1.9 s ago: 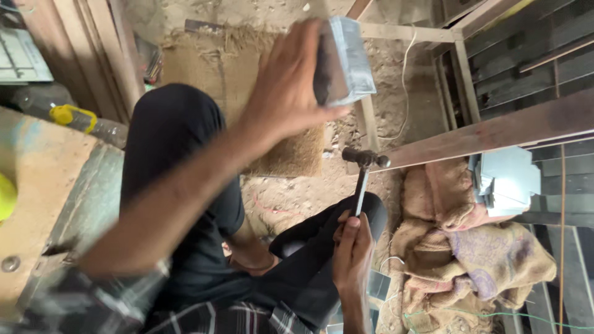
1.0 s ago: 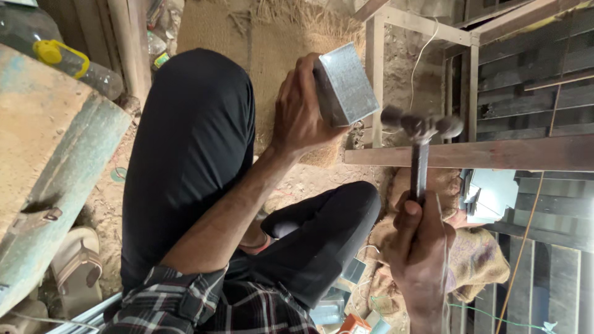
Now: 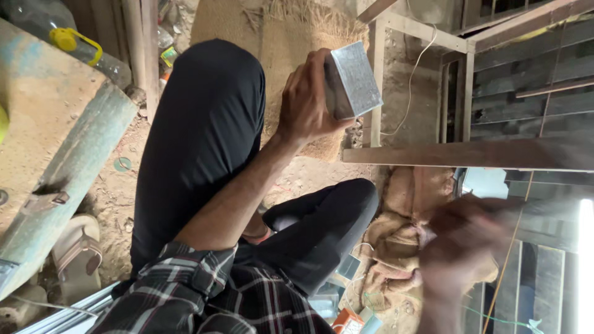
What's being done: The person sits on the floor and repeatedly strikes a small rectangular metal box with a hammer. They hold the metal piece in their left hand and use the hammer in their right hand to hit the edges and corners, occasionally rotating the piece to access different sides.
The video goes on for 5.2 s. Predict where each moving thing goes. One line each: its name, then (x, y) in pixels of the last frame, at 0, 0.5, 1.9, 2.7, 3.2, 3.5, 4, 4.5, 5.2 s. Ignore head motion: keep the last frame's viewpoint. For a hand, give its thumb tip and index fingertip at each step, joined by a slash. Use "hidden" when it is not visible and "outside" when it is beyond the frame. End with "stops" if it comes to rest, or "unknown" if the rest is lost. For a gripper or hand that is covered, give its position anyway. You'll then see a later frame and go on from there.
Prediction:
rectangular sheet metal box: (351, 82) (349, 82) (341, 77) (343, 79) (340, 75) (341, 75) (341, 97) (334, 89) (331, 95)
ball-peen hammer: (510, 199) (486, 162) (412, 131) (398, 149) (518, 163) (452, 134) (426, 171) (459, 140) (496, 152)
left hand: (356, 114)/(325, 53) (354, 118)/(322, 53) (352, 120)/(318, 48) (357, 121)/(325, 47) (354, 120)/(318, 42) (349, 118)/(316, 45) (359, 121)/(360, 60) (335, 100)/(360, 71) (335, 81)/(353, 73)
right hand: (438, 194)/(430, 195) (439, 185)/(421, 187) (410, 161)/(393, 172) (396, 179)/(394, 152) (443, 203)/(481, 180) (414, 182)/(435, 155) (397, 205)/(419, 183) (421, 187)/(442, 162) (427, 189)/(460, 166)

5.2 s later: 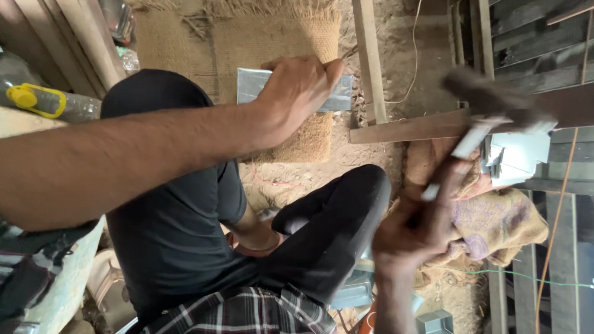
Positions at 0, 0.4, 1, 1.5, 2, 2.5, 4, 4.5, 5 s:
rectangular sheet metal box: (295, 90) (297, 93) (297, 94) (295, 94) (292, 87) (297, 75) (283, 62) (287, 27) (326, 46)
ball-peen hammer: (464, 148) (489, 142) (418, 121) (440, 126) (378, 134) (337, 164) (309, 171) (309, 171) (310, 160)
left hand: (296, 74)/(314, 61) (295, 78)/(315, 60) (296, 81)/(312, 64) (294, 77)/(313, 59) (293, 81)/(310, 58) (299, 54)/(301, 34) (335, 57)/(315, 42) (294, 21)/outside (303, 78)/(297, 18)
right hand: (412, 182)/(445, 153) (422, 180)/(450, 158) (396, 161)/(419, 129) (401, 170)/(420, 143) (369, 176)/(382, 138) (341, 190)/(343, 169) (419, 193)/(418, 171) (378, 178)/(388, 159) (307, 180)/(294, 181)

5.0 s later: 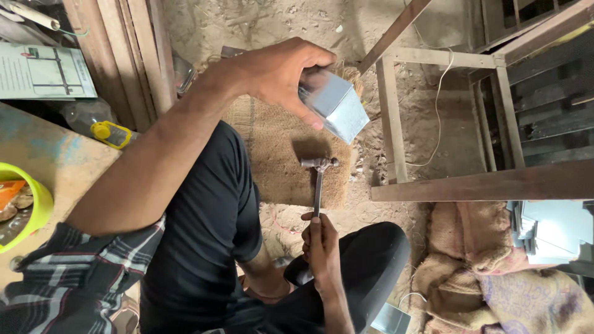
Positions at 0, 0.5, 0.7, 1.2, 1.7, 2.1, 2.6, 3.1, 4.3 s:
rectangular sheet metal box: (332, 104) (321, 104) (297, 76) (321, 79) (294, 81) (303, 80) (298, 94) (294, 109) (312, 80)
ball-peen hammer: (317, 197) (317, 193) (317, 196) (384, 182) (409, 169) (339, 157) (366, 200) (394, 166) (379, 144)
left hand: (314, 127)/(311, 84) (302, 125)/(294, 88) (303, 107)/(313, 85) (291, 130)/(285, 117) (284, 113)/(275, 101) (290, 116)/(273, 102) (292, 125)/(301, 106) (295, 139)/(295, 113) (290, 78)/(280, 73)
right hand: (314, 217)/(302, 218) (315, 215)/(301, 220) (316, 219)/(304, 227) (372, 213)/(365, 215) (390, 193)/(384, 188) (348, 181)/(347, 180) (361, 226)/(351, 232) (387, 196)/(379, 204) (379, 177)/(386, 151)

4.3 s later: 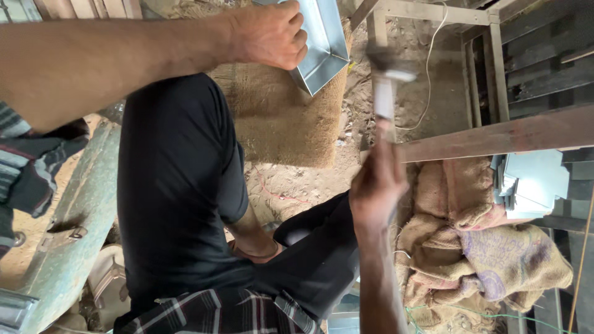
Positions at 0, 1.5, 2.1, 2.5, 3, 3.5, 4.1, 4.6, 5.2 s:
rectangular sheet metal box: (308, 39) (279, 78) (315, 67) (288, 67) (288, 73) (264, 79) (287, 73) (292, 75) (309, 78)
ball-peen hammer: (383, 111) (444, 156) (380, 175) (370, 154) (351, 133) (358, 188) (384, 144) (390, 131) (390, 171)
left hand: (282, 36)/(272, 29) (254, 78)/(285, 55) (282, 90)/(340, 44) (243, 86)/(304, 51) (248, 97)/(312, 59) (263, 103)/(272, 62) (278, 93)/(296, 60) (285, 108)/(310, 61) (328, 122)/(324, 34)
right hand: (379, 149)/(389, 121) (411, 190)/(438, 168) (364, 204)/(385, 182) (362, 189)/(378, 168) (353, 167)/(357, 140) (351, 220)/(365, 201) (379, 185)/(394, 161) (377, 175)/(394, 150) (374, 206)/(398, 184)

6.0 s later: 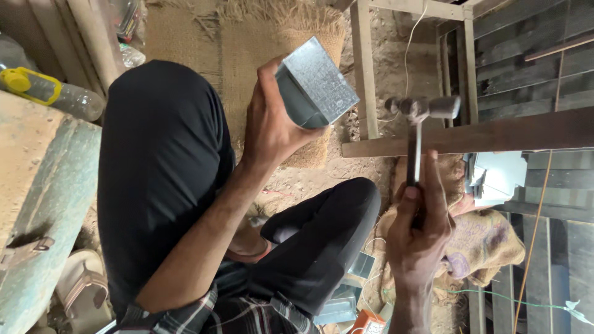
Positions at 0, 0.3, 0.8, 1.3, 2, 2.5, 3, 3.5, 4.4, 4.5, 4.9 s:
rectangular sheet metal box: (316, 84) (313, 85) (318, 84) (315, 82) (313, 83) (314, 77) (313, 78) (315, 75) (314, 79) (314, 76) (314, 73)
ball-peen hammer: (415, 150) (387, 141) (395, 135) (424, 138) (382, 142) (405, 138) (429, 141) (428, 142) (382, 147) (451, 149) (396, 154)
right hand: (413, 191)/(432, 160) (397, 181)/(399, 154) (403, 183)/(402, 153) (410, 189)/(419, 164) (387, 179)/(391, 153) (394, 188)/(407, 158) (431, 182)/(431, 175) (410, 160)/(414, 127) (391, 173)/(396, 146) (421, 178)/(447, 152) (382, 187)/(405, 153)

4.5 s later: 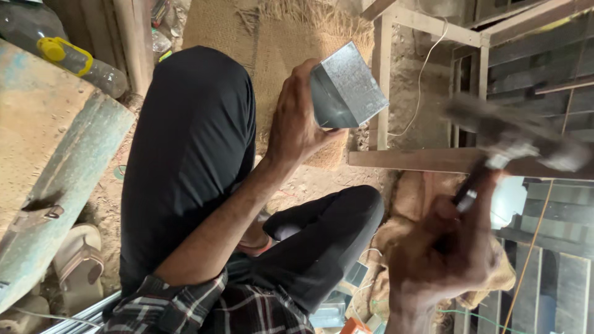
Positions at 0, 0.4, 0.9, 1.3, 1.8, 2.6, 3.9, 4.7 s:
rectangular sheet metal box: (348, 86) (348, 83) (322, 92) (331, 93) (341, 81) (349, 93) (353, 95) (351, 102)
ball-peen hammer: (483, 174) (425, 172) (427, 200) (419, 197) (377, 185) (382, 171) (387, 151) (414, 171)
left hand: (348, 133)/(313, 66) (348, 128)/(311, 61) (345, 101)/(283, 111) (379, 156)/(406, 86) (354, 99)/(347, 41) (337, 97)/(340, 71) (336, 107)/(333, 87) (337, 109)/(322, 100)
right hand: (449, 199)/(480, 177) (407, 202)/(433, 172) (413, 219)/(438, 193) (406, 217)/(430, 192) (368, 207)/(386, 185) (377, 185)/(385, 158) (394, 176)/(405, 141) (415, 190)/(427, 169)

